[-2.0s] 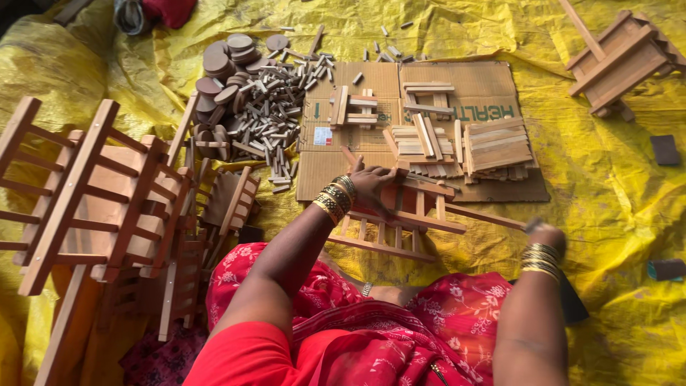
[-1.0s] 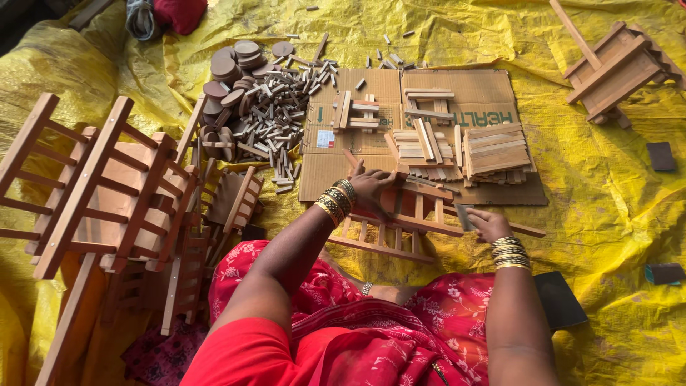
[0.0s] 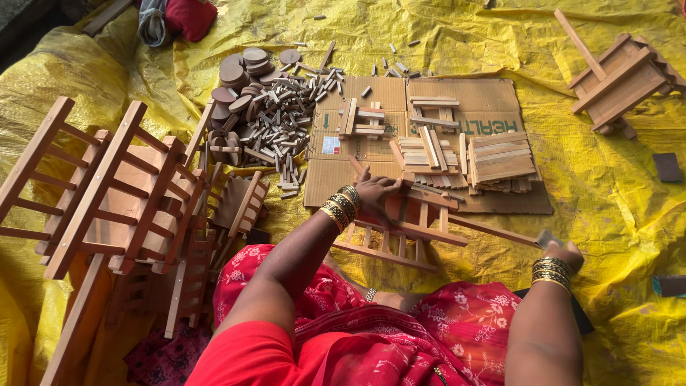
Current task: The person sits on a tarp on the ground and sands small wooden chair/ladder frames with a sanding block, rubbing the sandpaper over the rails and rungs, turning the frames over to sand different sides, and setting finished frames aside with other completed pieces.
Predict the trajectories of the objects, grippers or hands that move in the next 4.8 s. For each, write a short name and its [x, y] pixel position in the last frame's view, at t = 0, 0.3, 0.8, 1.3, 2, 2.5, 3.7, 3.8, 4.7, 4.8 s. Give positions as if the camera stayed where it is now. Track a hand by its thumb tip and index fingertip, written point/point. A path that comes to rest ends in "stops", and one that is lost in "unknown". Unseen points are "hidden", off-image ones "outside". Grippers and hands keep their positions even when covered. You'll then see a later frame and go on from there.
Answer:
small wooden cart frame with long pole: [402, 219] [403, 221] [402, 220] [401, 219] [404, 215] [394, 215] [393, 218] [394, 221] [408, 232] [409, 232]
small grey sandpaper block: [546, 239] [474, 224] [534, 236] [528, 236] [464, 237] [535, 212] [491, 205] [524, 211] [508, 223] [523, 223]
left hand: [392, 236]/[403, 180] [392, 235]/[401, 181] [391, 235]/[401, 182] [392, 236]/[404, 178] [394, 227]/[396, 176] [388, 223]/[386, 173] [382, 232]/[379, 178] [383, 237]/[379, 181] [395, 261]/[396, 201] [396, 263]/[395, 202]
right hand: [549, 228]/[562, 226] [477, 218]/[474, 212] [534, 223]/[537, 219] [535, 226]/[536, 221] [464, 222]/[461, 216] [529, 208]/[534, 203] [487, 203]/[492, 197] [522, 208]/[524, 209] [518, 206]/[518, 207] [533, 215]/[531, 214]

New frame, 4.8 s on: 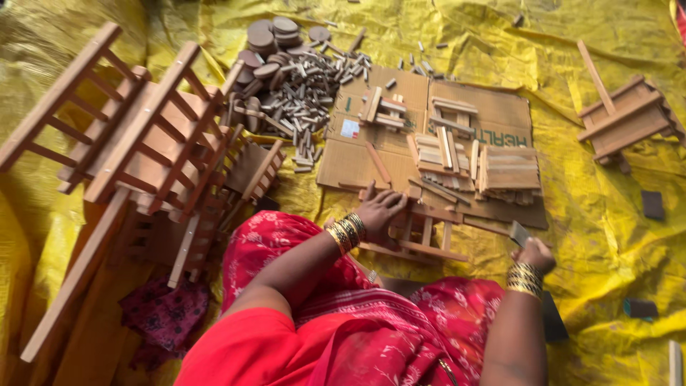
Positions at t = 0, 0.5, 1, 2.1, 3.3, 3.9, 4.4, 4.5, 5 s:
small wooden cart frame with long pole: [413, 225] [407, 238] [410, 243] [404, 206] [384, 216] [386, 215] [392, 213] stops
small grey sandpaper block: [520, 234] [487, 230] [477, 231] [456, 240] [446, 241] [425, 228] [466, 235] [467, 236] [449, 227]
left hand: [395, 253]/[404, 195] [401, 209]/[398, 185] [391, 194]/[392, 201] [392, 199]/[367, 152] [369, 197]/[350, 156] [371, 192]/[347, 157] [373, 191]/[351, 157] [375, 191]/[352, 159] [378, 186]/[355, 154]
right hand: [531, 228]/[529, 228] [487, 227]/[486, 224] [473, 232]/[474, 225] [453, 229]/[451, 229] [442, 237]/[449, 226] [426, 228]/[424, 215] [468, 231]/[480, 229] [472, 232]/[485, 231] [444, 232]/[452, 216]

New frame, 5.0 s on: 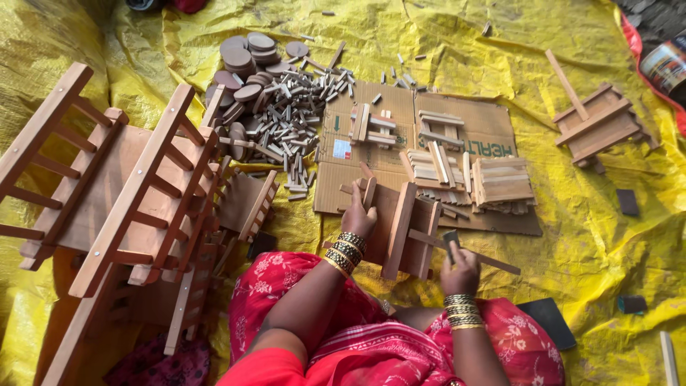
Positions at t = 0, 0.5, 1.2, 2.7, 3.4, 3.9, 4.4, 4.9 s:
small wooden cart frame with long pole: [396, 229] [396, 228] [395, 229] [389, 231] [375, 233] [376, 232] [387, 229] [385, 227]
small grey sandpaper block: [451, 243] [451, 239] [445, 242] [469, 246] [498, 267] [498, 265] [464, 249] [501, 256]
left hand: [376, 207]/[349, 176] [377, 205]/[350, 175] [375, 211]/[361, 187] [370, 214]/[356, 186] [354, 216]/[338, 190] [357, 216]/[342, 188] [366, 211]/[352, 187] [365, 208]/[349, 186]
right hand: [447, 249]/[453, 232] [449, 251]/[457, 223] [444, 254]/[451, 224] [456, 248]/[460, 246] [492, 252]/[504, 261] [487, 256]/[509, 249] [457, 261]/[471, 235] [486, 257]/[496, 253]

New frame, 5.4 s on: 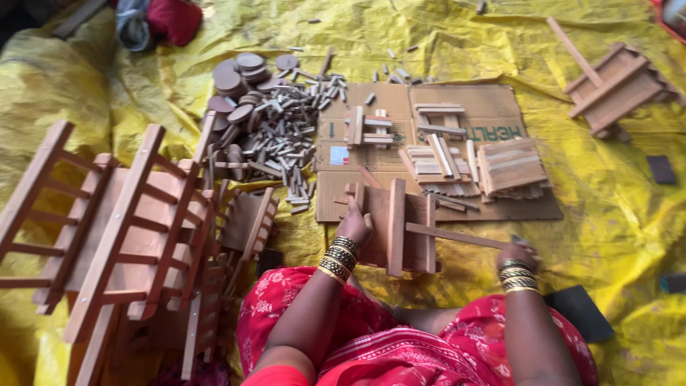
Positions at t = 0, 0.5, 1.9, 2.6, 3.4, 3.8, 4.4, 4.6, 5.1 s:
small wooden cart frame with long pole: [393, 228] [393, 229] [394, 228] [391, 226] [388, 228] [387, 231] [382, 233] stops
small grey sandpaper block: [518, 241] [488, 235] [497, 237] [487, 234] [480, 235] [459, 235] [441, 245] [457, 244] [467, 240]
left hand: [370, 212]/[346, 188] [371, 212]/[348, 192] [372, 213]/[352, 196] [369, 211]/[349, 191] [369, 211]/[346, 190] [367, 217]/[343, 196] [364, 225]/[340, 200] [362, 224]/[337, 202] [358, 223]/[335, 201]
right hand: [505, 241]/[525, 236] [481, 239]/[498, 225] [488, 244]/[504, 225] [477, 244]/[492, 225] [475, 240]/[484, 225] [458, 243]/[466, 227] [440, 254]/[450, 234] [454, 260]/[467, 233] [460, 252]/[479, 233]

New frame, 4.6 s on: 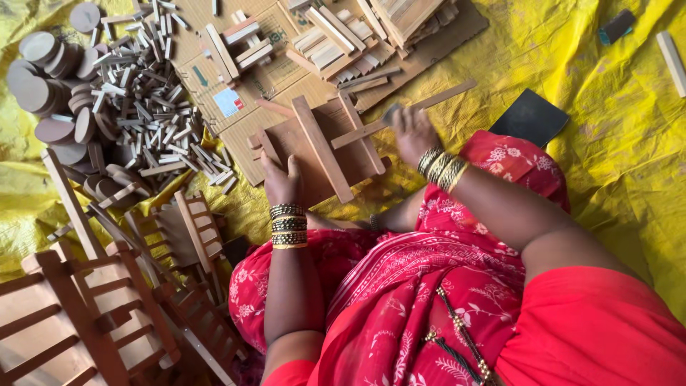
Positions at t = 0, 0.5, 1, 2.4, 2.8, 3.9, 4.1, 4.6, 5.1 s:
small wooden cart frame with long pole: [319, 149] [316, 151] [316, 151] [331, 125] [332, 127] [331, 122] stops
small grey sandpaper block: [393, 114] [401, 104] [459, 82] [425, 86] [400, 105] [401, 105] [430, 95] [416, 99] [438, 86]
left hand: [294, 153]/[257, 146] [290, 154]/[254, 147] [290, 153]/[253, 146] [306, 133]/[296, 135] [310, 129]/[299, 137] [308, 123]/[296, 130] stops
right hand: [398, 131]/[397, 97] [400, 120]/[409, 89] [449, 87]/[458, 74] [426, 95]/[422, 74] [421, 109]/[390, 94] [415, 106]/[393, 96] [428, 95]/[412, 89] [419, 101]/[408, 93] [438, 85]/[424, 77]

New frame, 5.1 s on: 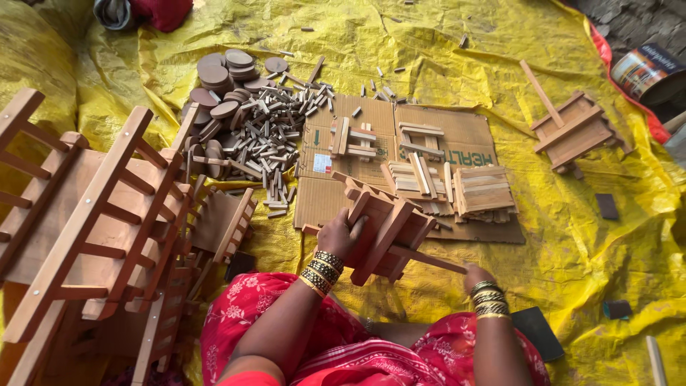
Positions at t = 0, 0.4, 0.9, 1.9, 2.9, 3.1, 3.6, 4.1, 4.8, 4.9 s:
small grey sandpaper block: [469, 267] [455, 259] [437, 257] [460, 259] [445, 259] [436, 255] [451, 260] [464, 261] [461, 260] [458, 262]
right hand: [470, 266]/[461, 254] [457, 264]/[449, 249] [444, 270]/[431, 248] [458, 259]/[455, 245] [451, 268]/[442, 252] [440, 267]/[430, 244] [454, 268]/[448, 253] [463, 265]/[463, 253] [460, 251]/[465, 247] [458, 259]/[454, 253]

